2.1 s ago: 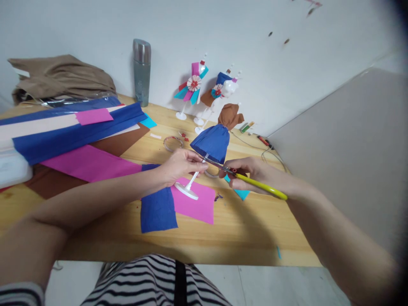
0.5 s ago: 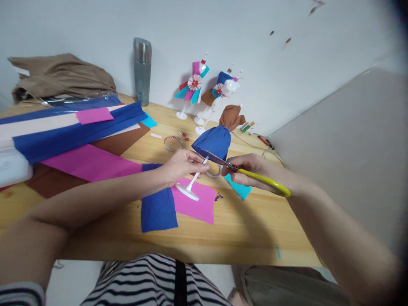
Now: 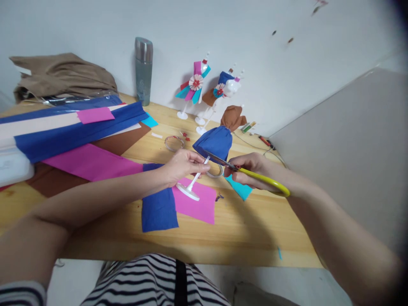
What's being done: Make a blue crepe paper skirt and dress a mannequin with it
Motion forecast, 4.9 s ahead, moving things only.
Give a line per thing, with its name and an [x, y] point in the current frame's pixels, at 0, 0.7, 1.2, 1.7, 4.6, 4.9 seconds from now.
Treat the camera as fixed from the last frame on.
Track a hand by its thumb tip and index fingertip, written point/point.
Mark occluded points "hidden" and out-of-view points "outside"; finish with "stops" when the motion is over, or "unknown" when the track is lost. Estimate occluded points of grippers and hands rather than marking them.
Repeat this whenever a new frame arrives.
left hand: [212, 168]/[208, 168] [210, 167]/[207, 167] [208, 168]/[206, 165] [209, 167]/[205, 165] [205, 171]/[202, 169] [204, 171]/[201, 169]
right hand: [227, 184]/[238, 182] [227, 180]/[230, 185] stops

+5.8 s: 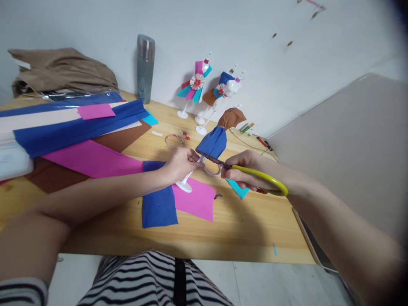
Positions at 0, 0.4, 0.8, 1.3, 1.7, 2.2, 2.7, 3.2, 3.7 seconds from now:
mannequin with brown top and blue skirt: [215, 139] [213, 138] [207, 121] [211, 121] [214, 123] [216, 124] stops
scissors with yellow and red handles: [237, 168] [235, 171] [245, 192] [249, 177] [244, 164] [249, 160] [250, 161] stops
left hand: [204, 166]/[199, 165] [204, 165]/[201, 162] [204, 151]/[199, 151] [203, 149]/[202, 152] [208, 151]/[205, 153] [211, 153]/[205, 156] stops
right hand: [220, 181]/[234, 184] [224, 189]/[230, 188] [244, 209]/[235, 205] [243, 190]/[229, 186] [240, 174]/[228, 174] [242, 166]/[230, 171] [242, 168]/[232, 172] stops

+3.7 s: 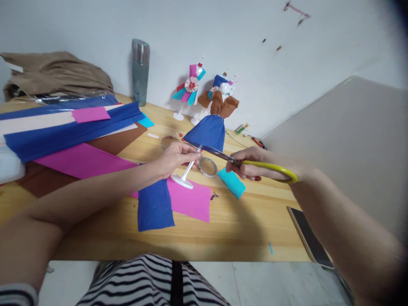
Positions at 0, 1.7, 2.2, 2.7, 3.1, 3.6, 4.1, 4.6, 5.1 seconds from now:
mannequin with brown top and blue skirt: [210, 129] [211, 132] [211, 132] [211, 132] [211, 133] [210, 133] [201, 119] [184, 111] [173, 103]
scissors with yellow and red handles: [244, 163] [247, 165] [247, 165] [245, 165] [245, 167] [245, 173] [237, 179] [221, 183] [213, 171]
left hand: [205, 156]/[201, 157] [205, 158]/[200, 161] [206, 159]/[201, 162] [206, 159]/[199, 163] [203, 158]/[199, 162] [203, 158]/[201, 161] [198, 146]/[196, 150] [177, 136]/[176, 135] [172, 131]/[171, 133]
right hand: [237, 171]/[229, 174] [237, 174]/[238, 177] [239, 177]/[240, 178] [239, 174]/[239, 178] [241, 176]/[239, 179] [237, 183]/[233, 184] [229, 189]/[225, 187] [210, 190]/[210, 188] [204, 173]/[202, 173]

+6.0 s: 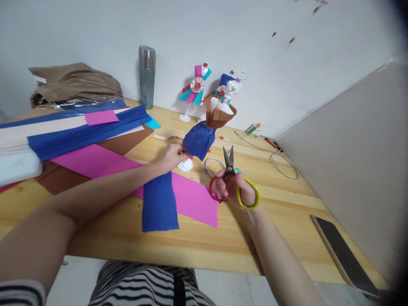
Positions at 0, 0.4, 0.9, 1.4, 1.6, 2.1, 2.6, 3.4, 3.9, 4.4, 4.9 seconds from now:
scissors with yellow and red handles: [231, 177] [228, 179] [218, 190] [225, 197] stops
left hand: [191, 157]/[187, 158] [196, 159]/[184, 161] [196, 158]/[188, 162] [193, 157]/[189, 161] [193, 157]/[191, 161] [194, 157]/[190, 162] [196, 157]/[187, 159] [195, 157]/[188, 157] [200, 158]/[195, 163] [196, 155]/[192, 159] [197, 158]/[189, 161]
right hand: [235, 173]/[218, 176] [226, 176]/[214, 178] [223, 200]/[212, 182] [225, 168]/[224, 170] [218, 140]/[220, 130] [207, 127]/[210, 122] [215, 124]/[208, 128] [215, 127]/[211, 126] [220, 124]/[213, 124] [210, 131]/[204, 124] [210, 129]/[209, 125]

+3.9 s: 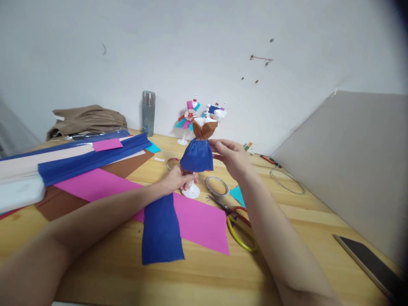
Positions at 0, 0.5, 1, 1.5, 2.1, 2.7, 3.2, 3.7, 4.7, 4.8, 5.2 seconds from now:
mannequin with brown top and blue skirt: [200, 151] [198, 151] [201, 156] [203, 156] [199, 148] [202, 154] [217, 147] [210, 142] [213, 145] stops
left hand: [200, 175]/[196, 182] [197, 173]/[193, 178] [198, 176]/[190, 180] [195, 177]/[189, 181] [195, 171]/[190, 175] [195, 176]/[192, 178] [188, 164]/[191, 158] [187, 163]/[191, 160] [190, 170]/[187, 176] unknown
right hand: [213, 141]/[208, 142] [205, 147]/[201, 143] [205, 146]/[204, 144] [212, 139]/[206, 151] [214, 139]/[208, 142] [202, 151]/[199, 146] [217, 139]/[223, 146] [209, 148]/[211, 142] [212, 192]/[218, 190] [212, 194]/[217, 192] [211, 184]/[217, 185]

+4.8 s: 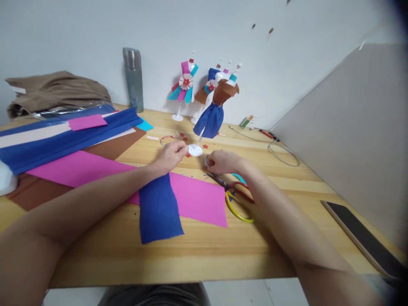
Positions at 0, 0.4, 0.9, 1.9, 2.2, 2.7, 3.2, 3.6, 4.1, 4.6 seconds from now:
scissors with yellow and red handles: [231, 191] [231, 191] [231, 191] [231, 191] [231, 191] [231, 191] [231, 191] [231, 191] [231, 191] [247, 205]
thin roll of white tape: [208, 164] [214, 161] [218, 162] [212, 158] [213, 157] [212, 160] [215, 161] [213, 159] [214, 155] [214, 154]
right hand: [209, 171]/[215, 169] [209, 161]/[215, 162] [215, 144]/[220, 149] [210, 145]/[216, 150] [220, 136]/[217, 145] [209, 160]/[213, 149] [206, 157]/[216, 151] [212, 147]/[214, 151] [241, 124]/[242, 143] [239, 190]/[240, 195]

